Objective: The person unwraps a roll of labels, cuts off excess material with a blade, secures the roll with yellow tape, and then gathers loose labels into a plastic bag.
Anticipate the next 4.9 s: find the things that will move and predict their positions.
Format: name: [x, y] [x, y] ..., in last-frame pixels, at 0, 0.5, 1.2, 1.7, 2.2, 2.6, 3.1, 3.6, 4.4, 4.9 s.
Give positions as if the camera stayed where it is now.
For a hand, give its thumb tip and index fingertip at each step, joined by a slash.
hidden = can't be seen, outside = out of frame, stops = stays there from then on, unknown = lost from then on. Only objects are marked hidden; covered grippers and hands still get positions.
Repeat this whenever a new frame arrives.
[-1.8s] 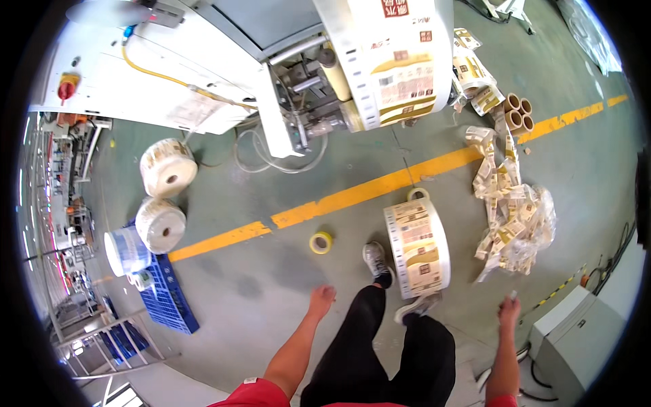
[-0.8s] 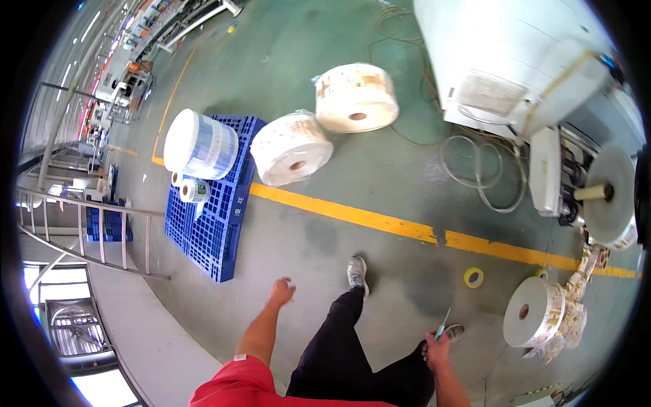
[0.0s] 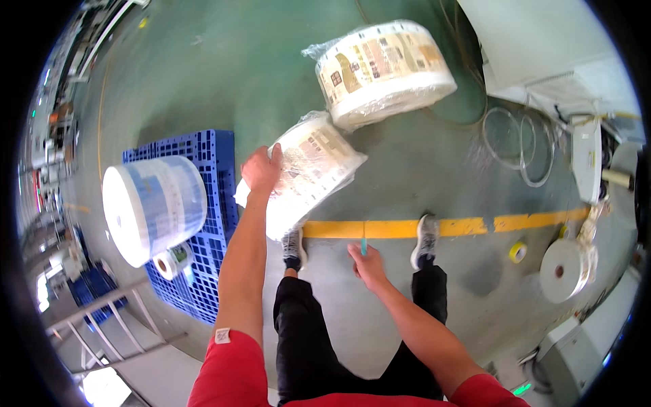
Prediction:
large roll of gold printed labels: [303, 173] [324, 186] [395, 208] [413, 221] [410, 248] [423, 263] [471, 285] [476, 299] [479, 302] [482, 318]
teal-handled knife: [364, 244] [338, 237] [415, 265] [475, 289] [388, 297] [391, 293] [454, 317] hidden hidden hidden
clear plastic wrap: [303, 173] [324, 186] [395, 208] [413, 221] [410, 248] [423, 263] [471, 285] [476, 299] [479, 302] [482, 318]
left hand: [279, 146]/[268, 155] [329, 162]/[318, 158] [424, 198]/[419, 183] [447, 293]/[451, 288] [361, 254]/[361, 249] [444, 255]/[441, 241] [481, 286]/[486, 272] [509, 296]/[499, 287] [495, 293]/[487, 292] [493, 310]/[489, 307]
right hand: [351, 245]/[348, 250] [329, 226]/[325, 227] [415, 257]/[411, 253] [468, 281]/[470, 282] [389, 284]/[387, 287] [401, 284]/[394, 284] [462, 313]/[453, 312] [476, 330]/[469, 320] [490, 321]/[480, 317] [507, 329]/[496, 329]

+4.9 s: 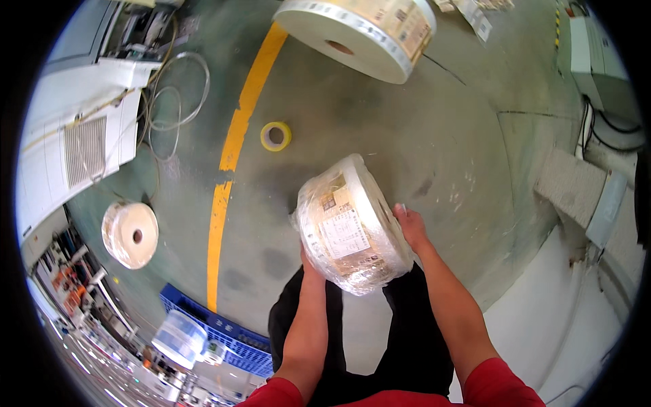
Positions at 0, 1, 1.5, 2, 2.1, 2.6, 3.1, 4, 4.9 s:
large roll of gold printed labels: [352, 226] [362, 247] [377, 245] [376, 245] [371, 246] [367, 242] [364, 243] [360, 234] [354, 238]
teal-handled knife: hidden [357, 219] [359, 238] [363, 248] [376, 238] [365, 232] [408, 223] [401, 213] [395, 222]
clear plastic wrap: [352, 226] [358, 252] [380, 260] [382, 265] [381, 266] [384, 269] [387, 272] [388, 267] [384, 272]
left hand: [303, 234]/[318, 223] [334, 240]/[342, 240] [362, 258]/[362, 260] [366, 259]/[364, 268] [369, 263]/[367, 271] [378, 242]/[370, 248] [388, 257]/[381, 262] [392, 230]/[390, 231] [385, 235]/[382, 241]
right hand: [393, 206]/[392, 213] [358, 225]/[365, 220] [364, 242]/[367, 234] [380, 244]/[377, 239] [389, 237]/[387, 233] [377, 233]/[379, 226] [420, 225]/[422, 219] [405, 217]/[405, 219] [400, 234]/[397, 242]

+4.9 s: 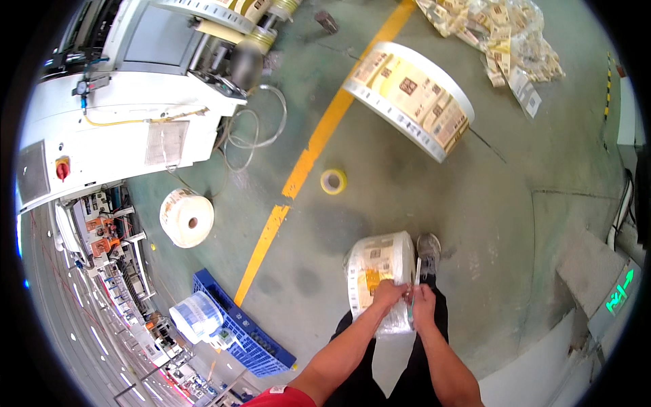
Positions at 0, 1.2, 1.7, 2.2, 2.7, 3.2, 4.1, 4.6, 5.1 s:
large roll of gold printed labels: [380, 280] [384, 281] [387, 282] [391, 278] [385, 267] [392, 264] [381, 243] [383, 277] [396, 300]
teal-handled knife: [417, 277] [408, 291] [453, 131] [417, 70] [427, 81] stops
clear plastic wrap: [393, 313] [397, 322] [391, 325] [398, 321] [395, 311] [389, 323] [452, 302] [440, 252] [423, 270]
crumpled strip of labels: hidden hidden hidden hidden hidden [341, 282] [463, 286] [439, 231] [440, 260]
left hand: [406, 285]/[403, 289] [397, 322]/[392, 327] [368, 300]/[354, 291] [377, 290]/[369, 290] [370, 269]/[365, 272] [372, 267]/[371, 265] [352, 199]/[353, 209] [365, 281]/[359, 271] [386, 345]/[374, 332]
right hand: [417, 287]/[413, 293] [425, 299]/[428, 295] [458, 148]/[462, 138] [419, 78]/[421, 64] [386, 256]/[400, 245] [340, 291]/[347, 290] [478, 295]/[481, 293] [441, 230]/[440, 227] [447, 254]/[443, 248]

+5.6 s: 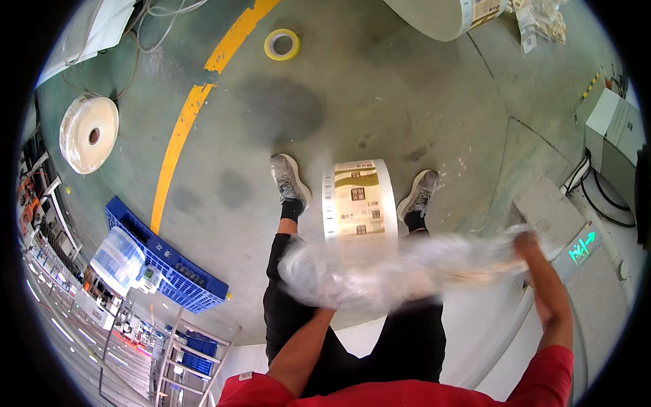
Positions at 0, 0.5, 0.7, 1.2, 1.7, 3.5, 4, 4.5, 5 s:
large roll of gold printed labels: [359, 209] [345, 168] [341, 167] [353, 181] [349, 205] [350, 209] [337, 174] [347, 194] [352, 213]
clear plastic wrap: [397, 270] [410, 188] [400, 214] [495, 216] [449, 232] [530, 280] [422, 167] [492, 181] [436, 254]
crumpled strip of labels: [478, 267] [397, 203] [361, 228] [454, 167] [411, 215] [469, 317] [406, 275] [474, 162] [486, 294]
left hand: [340, 281]/[331, 271] [339, 202]/[324, 179] [323, 150]/[312, 138] [336, 181]/[313, 160] [347, 272]/[322, 253] [344, 251]/[325, 236] [319, 163]/[310, 156] [331, 227]/[312, 209] [349, 272]/[332, 256]
right hand: [504, 249]/[505, 245] [355, 233]/[354, 222] [390, 234]/[389, 211] [500, 172]/[501, 174] [496, 245]/[493, 242] [538, 256]/[542, 246] [436, 247]/[434, 239] [503, 155]/[502, 152] [530, 280]/[536, 271]

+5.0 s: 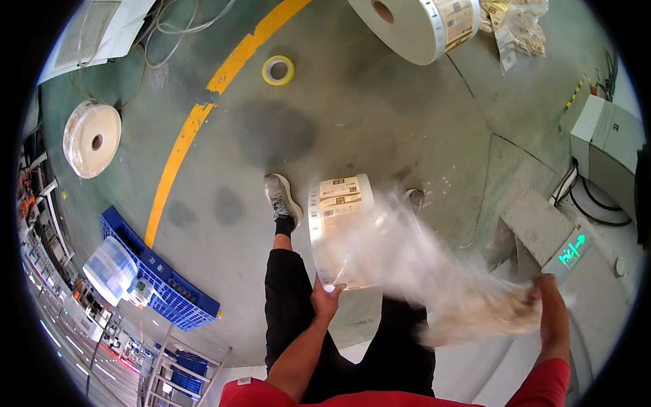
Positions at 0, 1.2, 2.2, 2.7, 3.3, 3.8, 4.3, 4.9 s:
large roll of gold printed labels: [344, 229] [341, 211] [336, 192] [337, 186] [347, 212] [342, 214] [348, 211] [348, 211]
teal-handled knife: outside outside outside outside outside outside [393, 50] [333, 183]
clear plastic wrap: [427, 270] [470, 191] [414, 177] [518, 159] [535, 141] [518, 135] stops
crumpled strip of labels: [478, 305] [453, 148] [383, 287] [479, 171] [490, 141] [475, 108] [405, 97] [393, 96]
left hand: [341, 285]/[324, 269] [325, 238]/[308, 220] [310, 189]/[300, 171] [315, 184]/[298, 171] [347, 260]/[325, 230] [322, 230]/[307, 216] [322, 154]/[320, 158] [330, 150]/[326, 159]
right hand: [522, 288]/[529, 279] [496, 158]/[495, 155] [395, 269]/[394, 253] [515, 169]/[519, 161] [532, 162]/[536, 157] outside [426, 80]/[427, 79] [355, 193]/[362, 188]

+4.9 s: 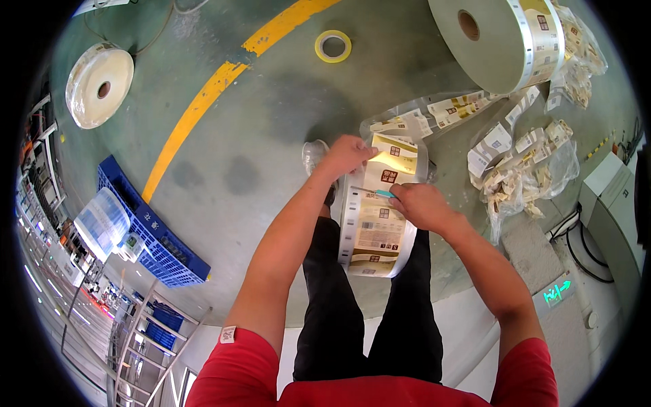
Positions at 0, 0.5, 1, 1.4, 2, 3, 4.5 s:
large roll of gold printed labels: [378, 219] [378, 219] [378, 219] [378, 219] [378, 219] [376, 212] [388, 198]
teal-handled knife: [380, 193] [374, 183] [371, 177] [380, 178] [413, 188] [473, 162] [426, 94]
crumpled strip of labels: [453, 114] [449, 111] [450, 109] [455, 107] [469, 109] [452, 128] [505, 147]
yellow tape roll: [333, 46] [333, 46] [333, 46] [333, 46] [333, 46] [333, 46] [352, 86]
left hand: [371, 148]/[364, 156] [368, 136]/[359, 143] [370, 134]/[361, 139] [375, 133]/[365, 139] [393, 129]/[381, 132] [423, 182]/[418, 165] [339, 99]/[340, 92]
right hand: [394, 203]/[400, 199] [388, 192]/[394, 186] [394, 183]/[394, 180] [402, 188]/[401, 184] [424, 199]/[428, 197] [470, 170]/[475, 164] [410, 106]/[413, 103]

